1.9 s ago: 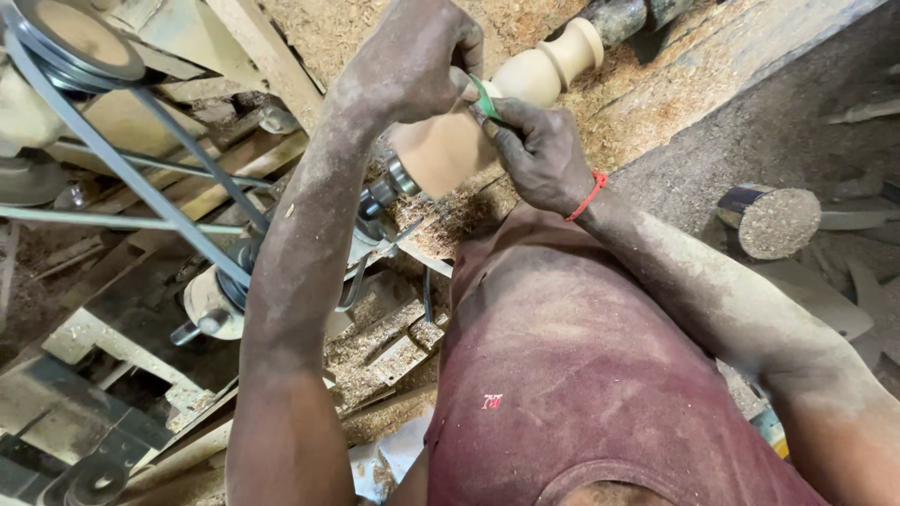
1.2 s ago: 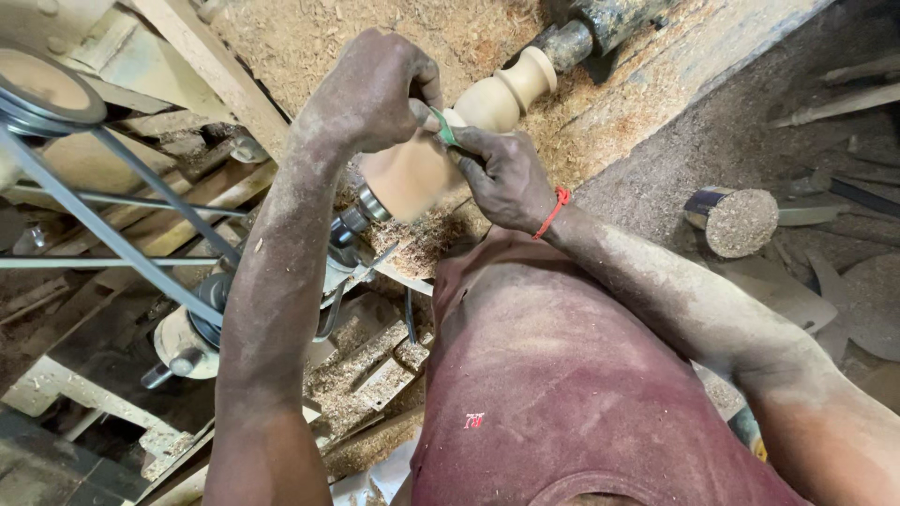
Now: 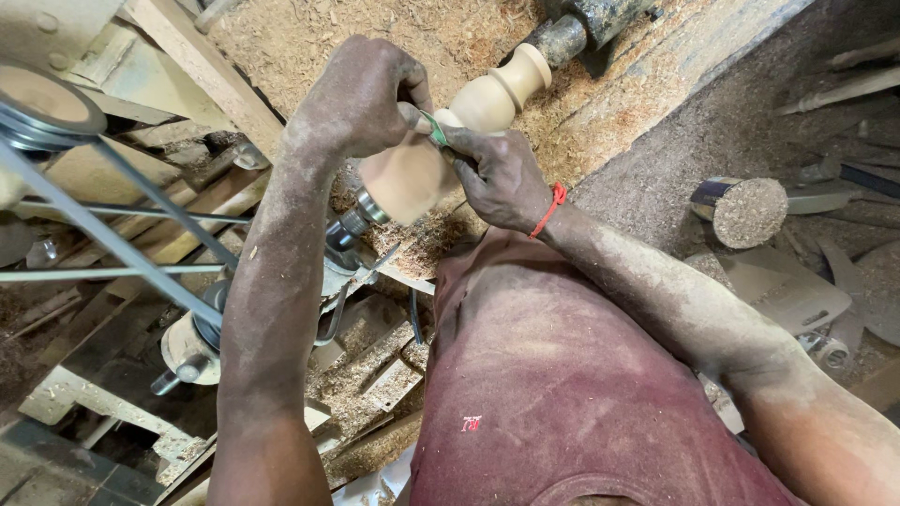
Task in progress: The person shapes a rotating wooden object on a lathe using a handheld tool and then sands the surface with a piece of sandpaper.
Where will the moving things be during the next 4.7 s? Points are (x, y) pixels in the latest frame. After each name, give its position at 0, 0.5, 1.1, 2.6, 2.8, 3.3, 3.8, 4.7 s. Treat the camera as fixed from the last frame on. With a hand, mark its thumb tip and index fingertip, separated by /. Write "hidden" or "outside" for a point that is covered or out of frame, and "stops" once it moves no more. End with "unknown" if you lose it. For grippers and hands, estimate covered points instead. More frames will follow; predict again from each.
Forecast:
green-backed sandpaper strip: (436, 132) (434, 131) (436, 134) (582, 126) (590, 120) (601, 116) (578, 119) (463, 119)
left hand: (419, 120)/(421, 110) (420, 119)/(421, 107) (414, 114)/(419, 109) (409, 160)/(384, 131) (398, 166)/(380, 134) (401, 172)/(378, 140) (390, 181)/(377, 137) (444, 109)/(451, 83)
right hand: (455, 157)/(436, 137) (456, 151)/(432, 137) (451, 147)/(437, 142) (592, 149)/(577, 143) (601, 145)/(587, 143) (614, 141)/(596, 137) (593, 141)/(573, 139) (474, 135)/(456, 109)

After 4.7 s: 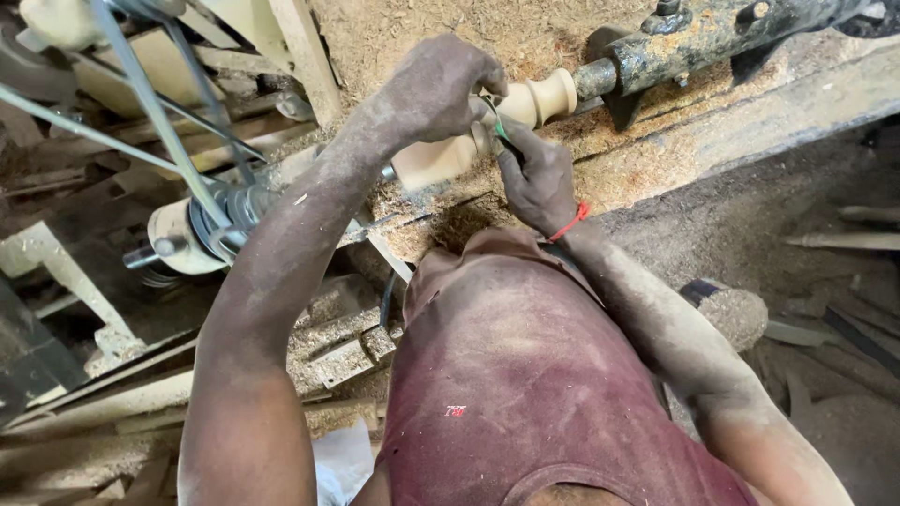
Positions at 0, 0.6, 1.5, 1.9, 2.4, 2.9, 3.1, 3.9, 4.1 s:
left hand: (484, 110)/(498, 90) (491, 115)/(490, 103) (489, 115)/(482, 103) (494, 117)/(486, 98) (490, 120)/(483, 102) (490, 122)/(488, 99) (488, 123)/(491, 100) (481, 120)/(487, 105) (481, 119)/(485, 105)
right hand: (503, 140)/(496, 112) (502, 141)/(495, 112) (502, 132)/(492, 113) (490, 139)/(489, 111) (487, 141)/(490, 116) (487, 139)/(489, 112) (484, 138)/(490, 110) (482, 138)/(481, 117) (481, 135)/(479, 120)

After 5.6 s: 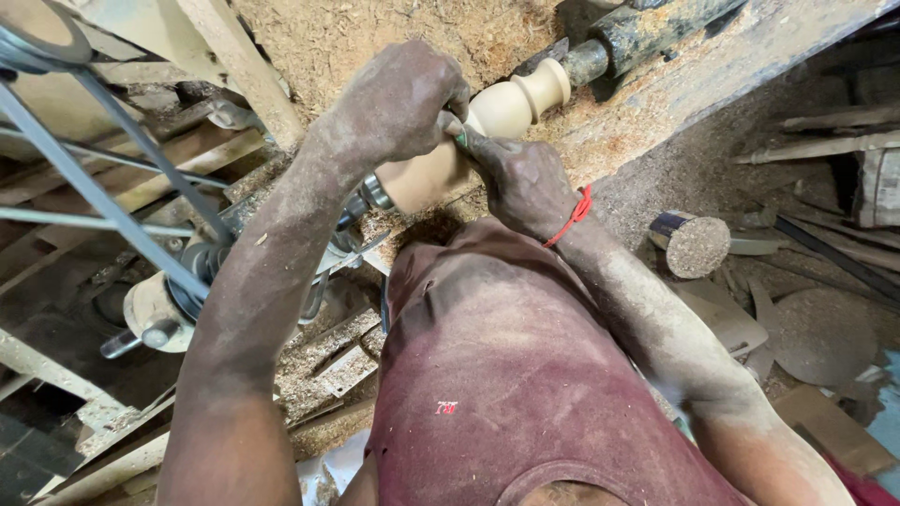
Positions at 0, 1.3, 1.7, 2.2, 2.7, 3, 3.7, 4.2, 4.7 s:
left hand: (457, 127)/(455, 117) (445, 109)/(449, 111) (456, 102)/(456, 100) (450, 110)/(451, 103) (452, 110)/(449, 104) (448, 105)/(448, 103) (458, 101)/(458, 99) (457, 104)/(458, 99) (462, 109)/(460, 101)
right hand: (476, 163)/(450, 120) (477, 144)/(460, 132) (481, 142)/(465, 122) (475, 146)/(460, 120) (476, 138)/(458, 122) (481, 137)/(460, 126) (477, 139)/(459, 119) (481, 143)/(460, 123) (480, 147)/(464, 123)

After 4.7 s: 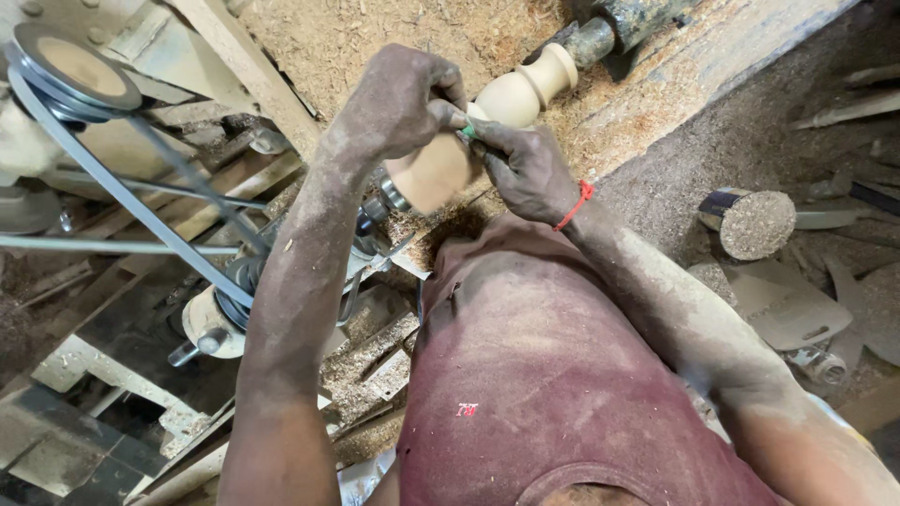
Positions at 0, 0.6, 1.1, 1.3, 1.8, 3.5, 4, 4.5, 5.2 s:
green-backed sandpaper strip: (467, 131) (481, 125) (566, 126) (556, 135) (655, 201) hidden hidden hidden hidden
left hand: (460, 115)/(458, 107) (461, 118)/(472, 95) (469, 132)/(456, 45) (438, 129)/(403, 49) (374, 85)/(316, 12) unknown
right hand: (482, 149)/(464, 127) (499, 147)/(480, 126) (588, 140)/(582, 134) (593, 158)/(576, 113) (646, 208)/(650, 185) outside outside outside outside

